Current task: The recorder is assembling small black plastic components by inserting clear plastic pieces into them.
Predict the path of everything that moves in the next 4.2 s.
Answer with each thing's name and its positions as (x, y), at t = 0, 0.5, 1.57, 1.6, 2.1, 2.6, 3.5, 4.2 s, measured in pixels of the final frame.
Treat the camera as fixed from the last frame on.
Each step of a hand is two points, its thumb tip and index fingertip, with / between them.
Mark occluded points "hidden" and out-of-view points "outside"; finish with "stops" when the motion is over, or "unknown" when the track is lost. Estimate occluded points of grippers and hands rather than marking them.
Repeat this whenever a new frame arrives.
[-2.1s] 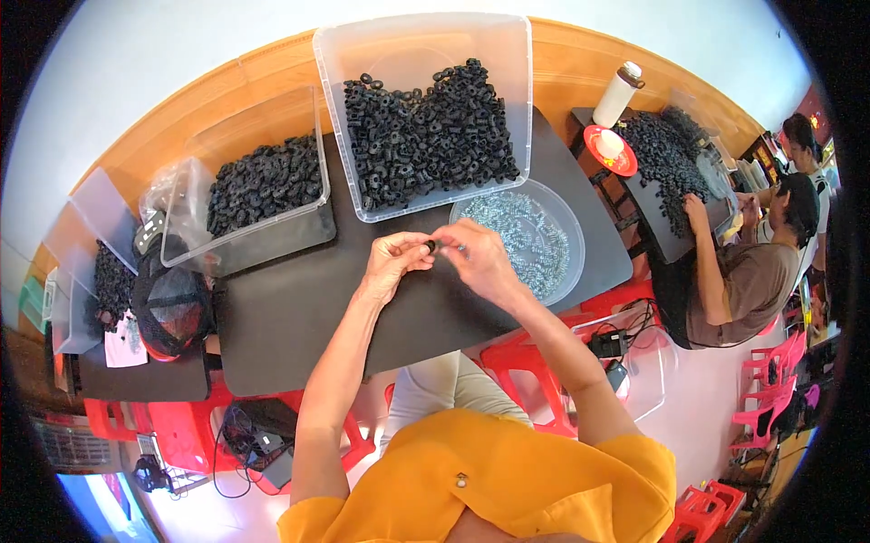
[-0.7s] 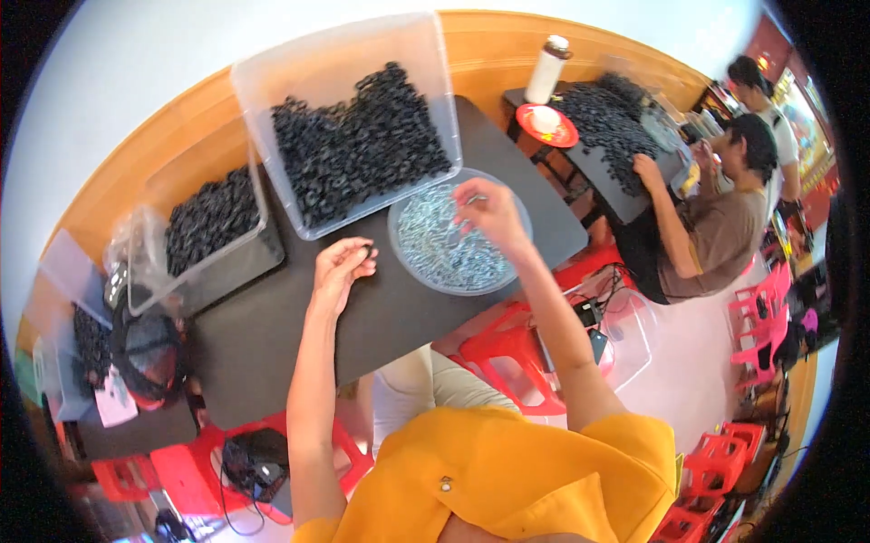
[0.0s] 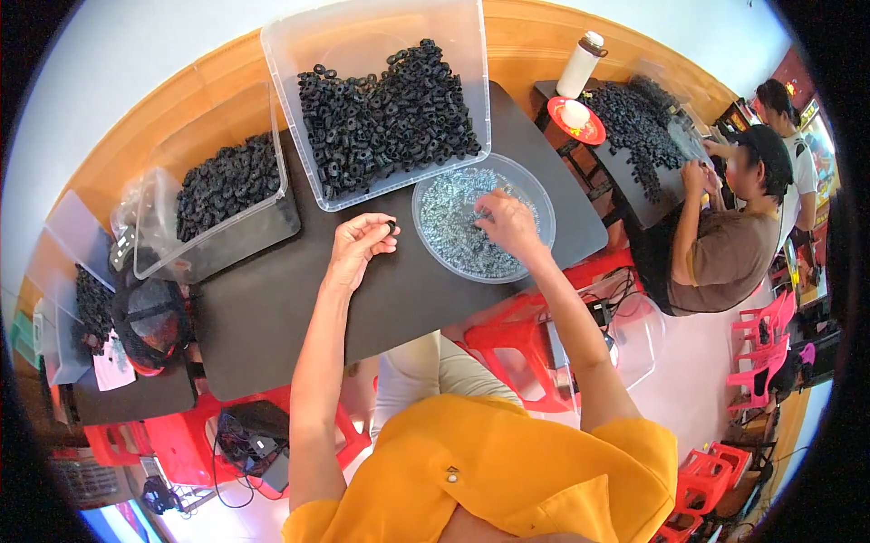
right hand: (484, 219)/(483, 211) (540, 151)/(535, 151) (487, 193)/(484, 187) (487, 191)/(483, 185) (487, 198)/(484, 194) (505, 184)/(493, 170) (496, 190)/(493, 191) (496, 196)/(492, 195)

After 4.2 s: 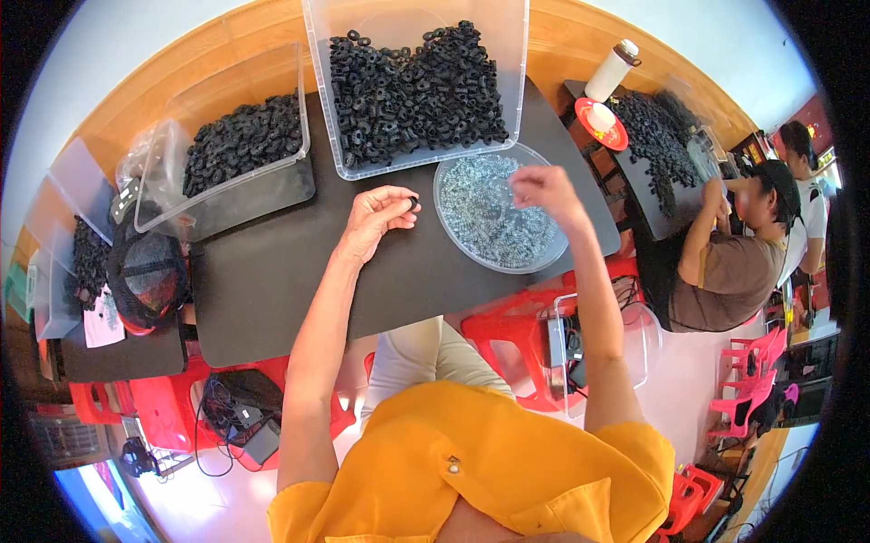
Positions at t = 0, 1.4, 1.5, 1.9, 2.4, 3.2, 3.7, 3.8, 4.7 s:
small black plastic oval piece: (413, 204) hidden hidden hidden hidden hidden (448, 235) (447, 236) (441, 239)
tiny clear silvery insert: (511, 182) (493, 208) (493, 208) (491, 214) (490, 225) (475, 232) (474, 237) (472, 237) (473, 244)
left hand: (408, 202)/(415, 197) (489, 213)/(490, 213) (488, 213)/(492, 217) (489, 221)/(487, 217) (484, 229)/(482, 224) (465, 239)/(466, 228) (467, 244)/(463, 235) (466, 243)/(464, 236) (468, 251)/(460, 238)
right hand: (517, 186)/(512, 184) (500, 210)/(496, 202) (502, 208)/(499, 201) (502, 214)/(502, 207) (496, 224)/(494, 219) (484, 238)/(480, 239) stops

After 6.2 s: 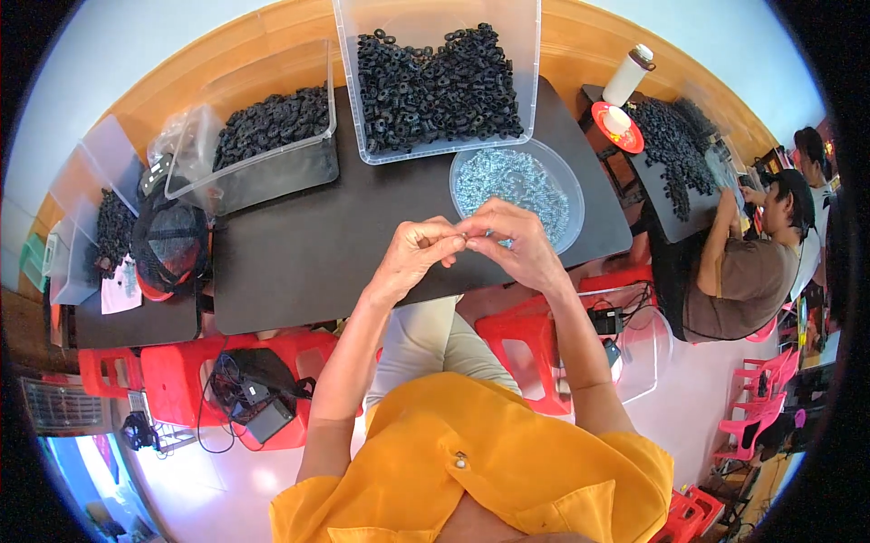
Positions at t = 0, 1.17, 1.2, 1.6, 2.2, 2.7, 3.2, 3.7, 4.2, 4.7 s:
small black plastic oval piece: hidden (442, 221) (443, 220) (434, 204) (437, 207) (436, 206) (435, 203) (434, 204) stops
small black plastic oval piece: hidden hidden hidden hidden hidden (442, 66) (445, 204) (439, 202) (437, 207) (431, 206)
tiny clear silvery insert: (462, 236) (446, 219) (445, 217) (434, 203) hidden hidden hidden hidden hidden hidden
left hand: (463, 240)/(468, 243) (442, 229)/(443, 217) (442, 227)/(443, 215) (433, 209)/(434, 200) (437, 214)/(438, 204) (436, 212)/(436, 204) (434, 208)/(436, 196) (435, 210)/(436, 200) stops
right hand: (471, 241)/(464, 228) (456, 220)/(454, 214) (455, 218)/(453, 212) (449, 189)/(448, 181) (451, 64)/(448, 59) (450, 65)/(449, 63) (449, 198)/(445, 195) (446, 197)/(443, 194) (446, 199)/(448, 196) (438, 208)/(437, 197)

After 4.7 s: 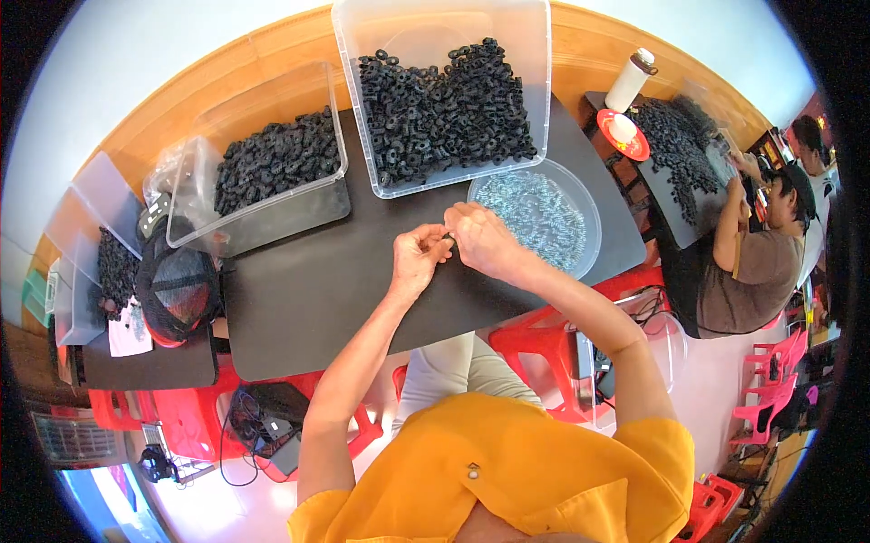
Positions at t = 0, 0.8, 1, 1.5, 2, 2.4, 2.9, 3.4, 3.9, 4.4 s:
left hand: (450, 240)/(451, 232) (441, 231)/(442, 225) (441, 232)/(443, 226) (435, 232)/(436, 226) (270, 148)/(261, 135) (424, 162)/(424, 153) (462, 125)/(460, 115) (450, 176)/(450, 168) (457, 229)/(459, 212) (451, 226)/(449, 218)
right hand: (457, 238)/(456, 227) (450, 241)/(446, 228) (447, 244)/(443, 233) (447, 252)/(442, 224) (500, 269)/(498, 258) (515, 265)/(515, 259) (545, 263)/(545, 258) (546, 211)/(549, 206) (542, 217)/(538, 212) (542, 204)/(540, 199)

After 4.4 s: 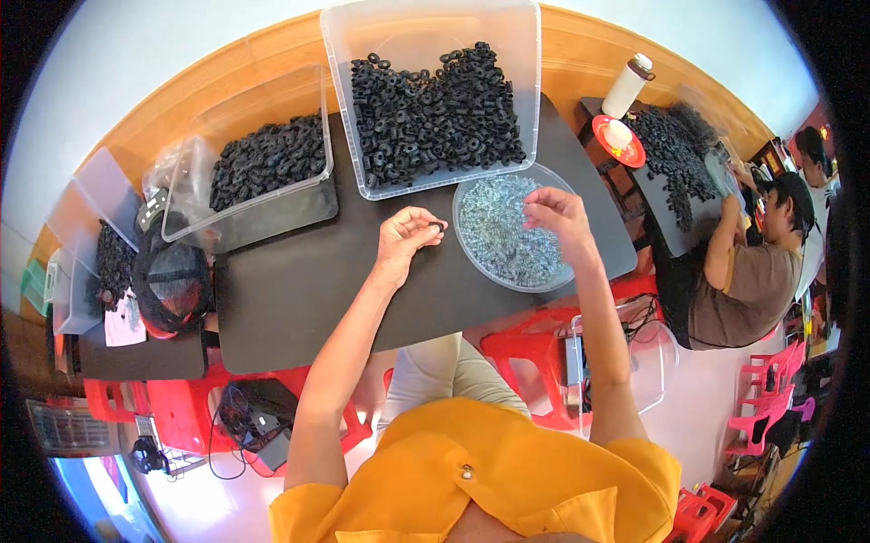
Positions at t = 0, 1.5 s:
tiny clear silvery insert: (525, 202) (443, 220)
right hand: (529, 208)/(527, 202) (452, 222)/(455, 217)

